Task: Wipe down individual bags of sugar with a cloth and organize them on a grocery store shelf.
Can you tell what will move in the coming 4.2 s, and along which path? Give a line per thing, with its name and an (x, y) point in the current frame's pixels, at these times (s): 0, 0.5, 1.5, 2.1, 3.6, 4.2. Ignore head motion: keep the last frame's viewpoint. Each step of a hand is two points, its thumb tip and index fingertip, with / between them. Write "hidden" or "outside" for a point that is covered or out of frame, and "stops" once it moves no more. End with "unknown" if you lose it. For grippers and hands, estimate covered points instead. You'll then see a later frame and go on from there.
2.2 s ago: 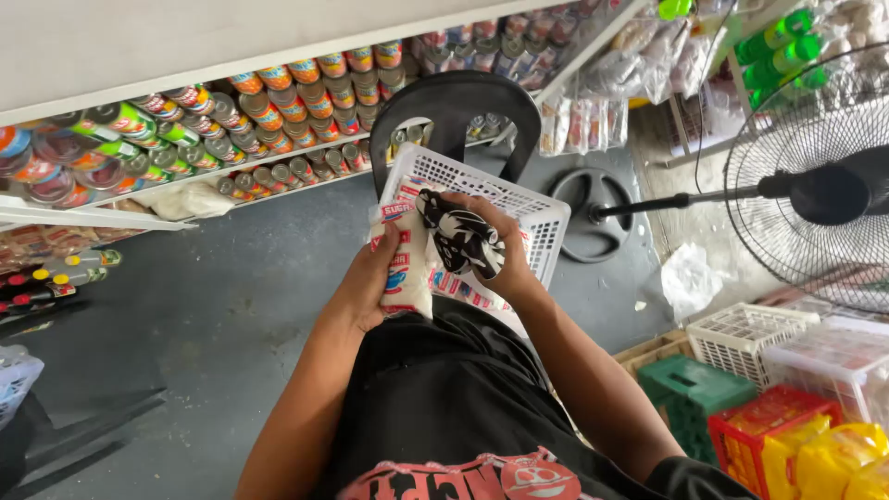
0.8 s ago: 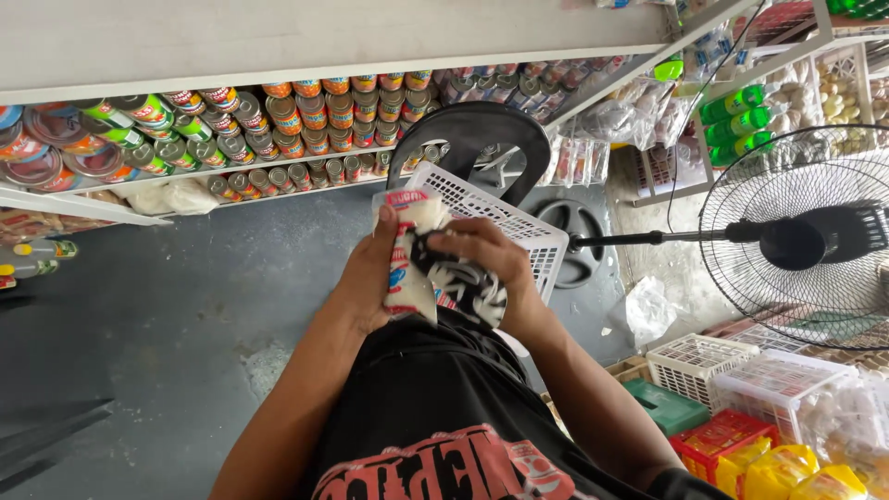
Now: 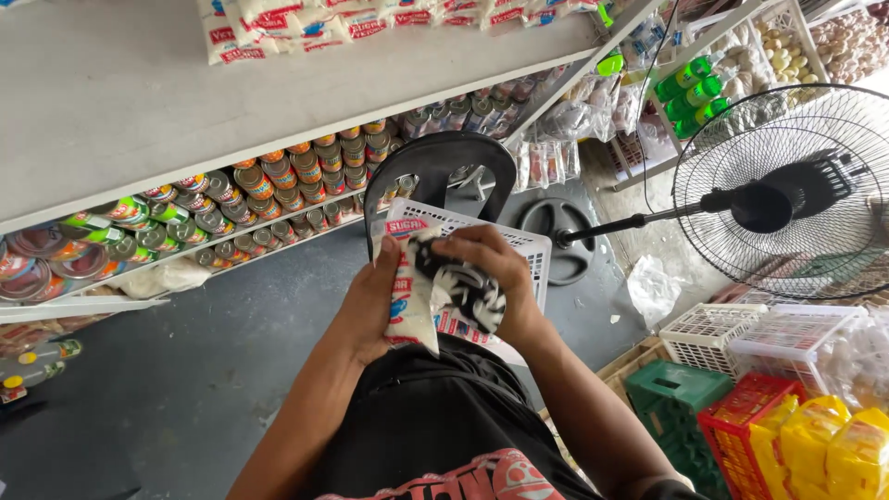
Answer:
black and white patterned cloth: (465, 287) (448, 290) (454, 268) (454, 364) (432, 339) (425, 326)
white sugar bag with red and blue label: (410, 285) (401, 275) (410, 317) (374, 297) (367, 279) (366, 283)
left hand: (386, 240)/(429, 251) (370, 234)/(417, 243) (390, 274)/(418, 276) (341, 272)/(383, 261) (315, 252)/(380, 237) (350, 263)/(381, 245)
right hand: (442, 292)/(440, 246) (429, 306)/(425, 252) (434, 269)/(442, 229) (441, 374)/(425, 344) (428, 341)/(398, 309) (420, 333)/(401, 296)

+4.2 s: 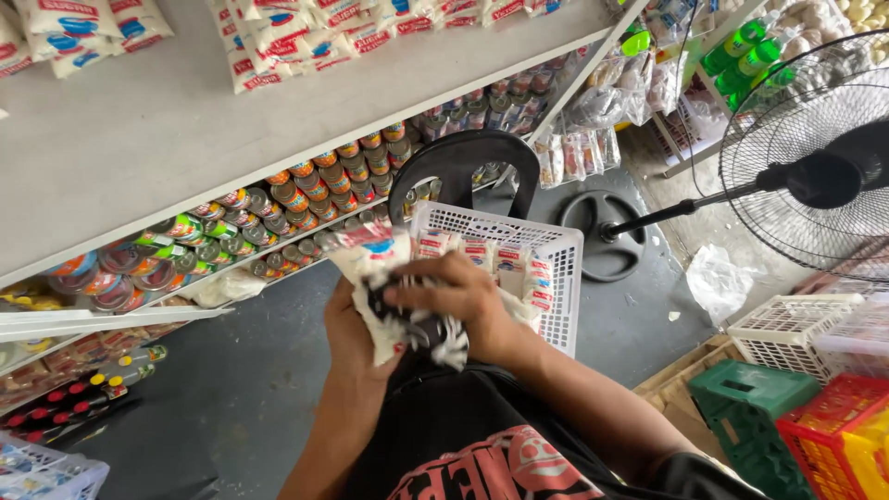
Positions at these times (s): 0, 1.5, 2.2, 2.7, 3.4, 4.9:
black and white patterned cloth: (421, 322) (438, 377) (461, 275) (455, 391) (460, 315) (481, 347)
white sugar bag with red and blue label: (375, 285) (378, 306) (433, 326) (401, 316) (434, 356) (425, 352)
left hand: (359, 267)/(388, 248) (359, 279)/(388, 271) (414, 284)/(446, 274) (384, 300)/(408, 292) (405, 324)/(414, 299) (395, 301)/(399, 282)
right hand: (417, 329)/(394, 295) (428, 383)/(406, 358) (446, 281)/(452, 230) (454, 402)/(422, 380) (453, 330)/(441, 276) (478, 356)/(453, 319)

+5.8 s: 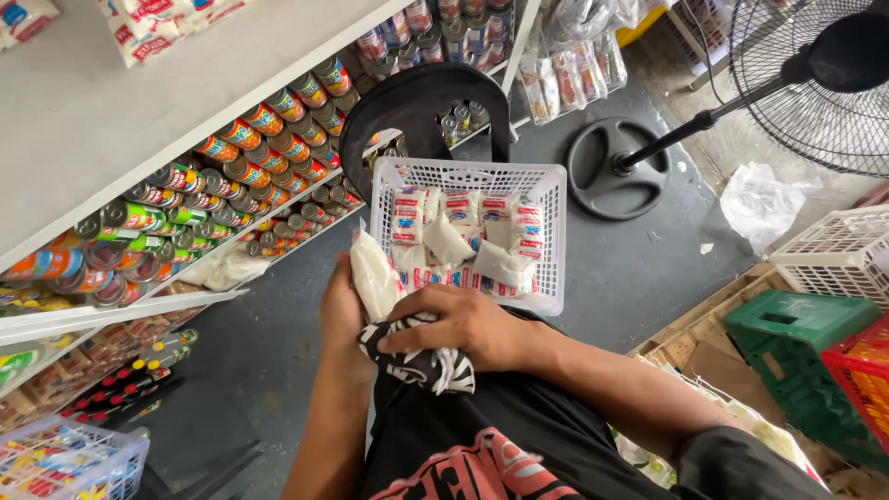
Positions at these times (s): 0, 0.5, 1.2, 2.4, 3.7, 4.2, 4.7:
black and white patterned cloth: (420, 362) (427, 292) (408, 357) (434, 315) (423, 363) (427, 342) (405, 388)
white sugar bag with red and blue label: (376, 285) (378, 304) (359, 301) (404, 325) hidden (386, 323) (403, 297)
left hand: (338, 250)/(375, 247) (347, 295)/(374, 256) (313, 282)/(381, 263) (355, 278)/(415, 266) unknown
right hand: (427, 356)/(386, 348) (419, 309)/(399, 260) (420, 351)/(375, 343) (433, 324)/(411, 281) (430, 362)/(408, 330) (431, 342)/(413, 309) (423, 385)/(395, 359)

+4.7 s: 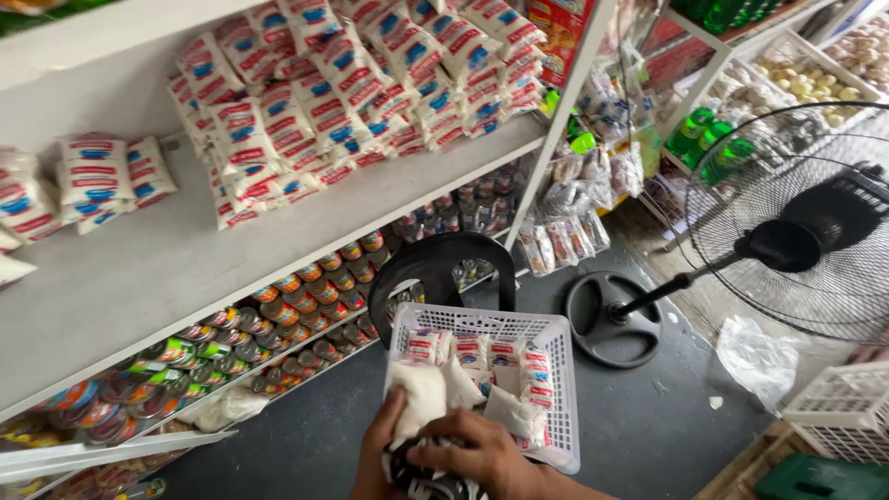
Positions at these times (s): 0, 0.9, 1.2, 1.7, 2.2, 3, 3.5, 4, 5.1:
black and white patterned cloth: (431, 476) (450, 388) (444, 444) (440, 425) (466, 353) (468, 330) stops
white sugar bag with red and blue label: (417, 403) (424, 419) (401, 389) (425, 446) (407, 438) (346, 387) (333, 362) (300, 248) (273, 25)
left hand: (405, 394)/(433, 386) (396, 397)/(410, 368) (376, 384)/(412, 370) (384, 390)/(421, 380) (360, 412)/(396, 397) (315, 387)/(326, 378) (306, 394)/(309, 372) (254, 287)/(239, 253) (278, 217)/(263, 196)
right hand: (439, 488)/(415, 457) (434, 398)/(429, 344) (437, 459)/(420, 416) (433, 429)/(408, 392) (467, 364)/(465, 333) (342, 452)/(355, 356) (344, 378)/(337, 338) (300, 269)/(300, 223) (268, 47)/(264, 2)

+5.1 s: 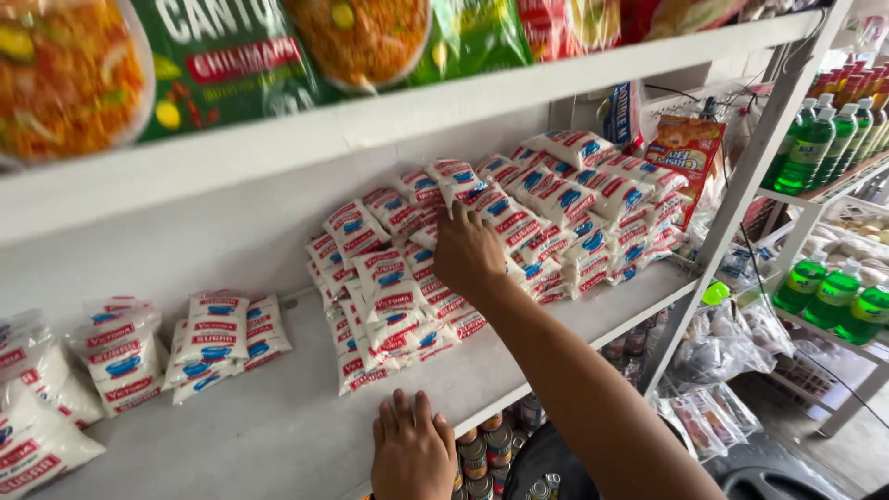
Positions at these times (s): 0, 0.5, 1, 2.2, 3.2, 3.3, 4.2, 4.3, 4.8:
white sugar bag with red and blue label: (442, 229) (487, 268) hidden hidden hidden hidden hidden hidden hidden
left hand: (437, 416)/(417, 391) (483, 485)/(452, 421) outside outside outside outside outside outside outside
right hand: (445, 246)/(442, 213) (530, 455)/(504, 402) outside outside outside outside outside outside outside

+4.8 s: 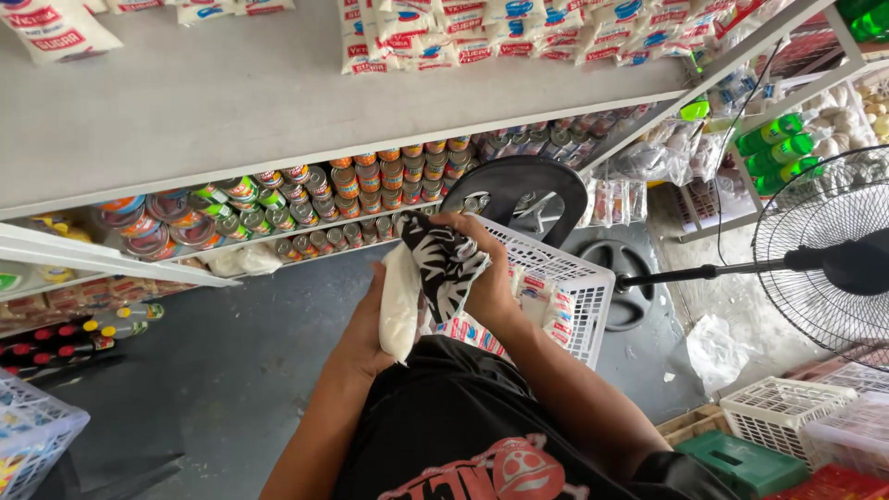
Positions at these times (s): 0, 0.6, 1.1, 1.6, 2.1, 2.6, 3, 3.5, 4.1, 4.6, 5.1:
black and white patterned cloth: (442, 264) (429, 327) (450, 287) (462, 304) (422, 378) (454, 269) (468, 374) (512, 288) (564, 354) (575, 326) (573, 293)
white sugar bag with red and blue label: (399, 301) (413, 265) (399, 269) (420, 284) (413, 287) (407, 313) (426, 296) (467, 336) (492, 383) (513, 268) (517, 328)
left hand: (375, 267)/(415, 270) (392, 246)/(424, 242) (380, 248)/(420, 241) (414, 259)/(445, 253) (375, 251)/(424, 246) (393, 264)/(436, 256) (390, 270)/(432, 271) (451, 293)/(456, 279) (483, 329)/(497, 325) (494, 229)/(526, 243) (505, 270)/(530, 268)
right hand: (424, 273)/(432, 223) (427, 327)/(416, 293) (436, 288)/(451, 245) (461, 312)/(454, 275) (425, 385)/(409, 357) (440, 281)/(446, 225) (461, 376)/(453, 350) (501, 287)/(507, 250) (557, 356)/(552, 319) (565, 332)/(569, 290) (565, 299)/(580, 255)

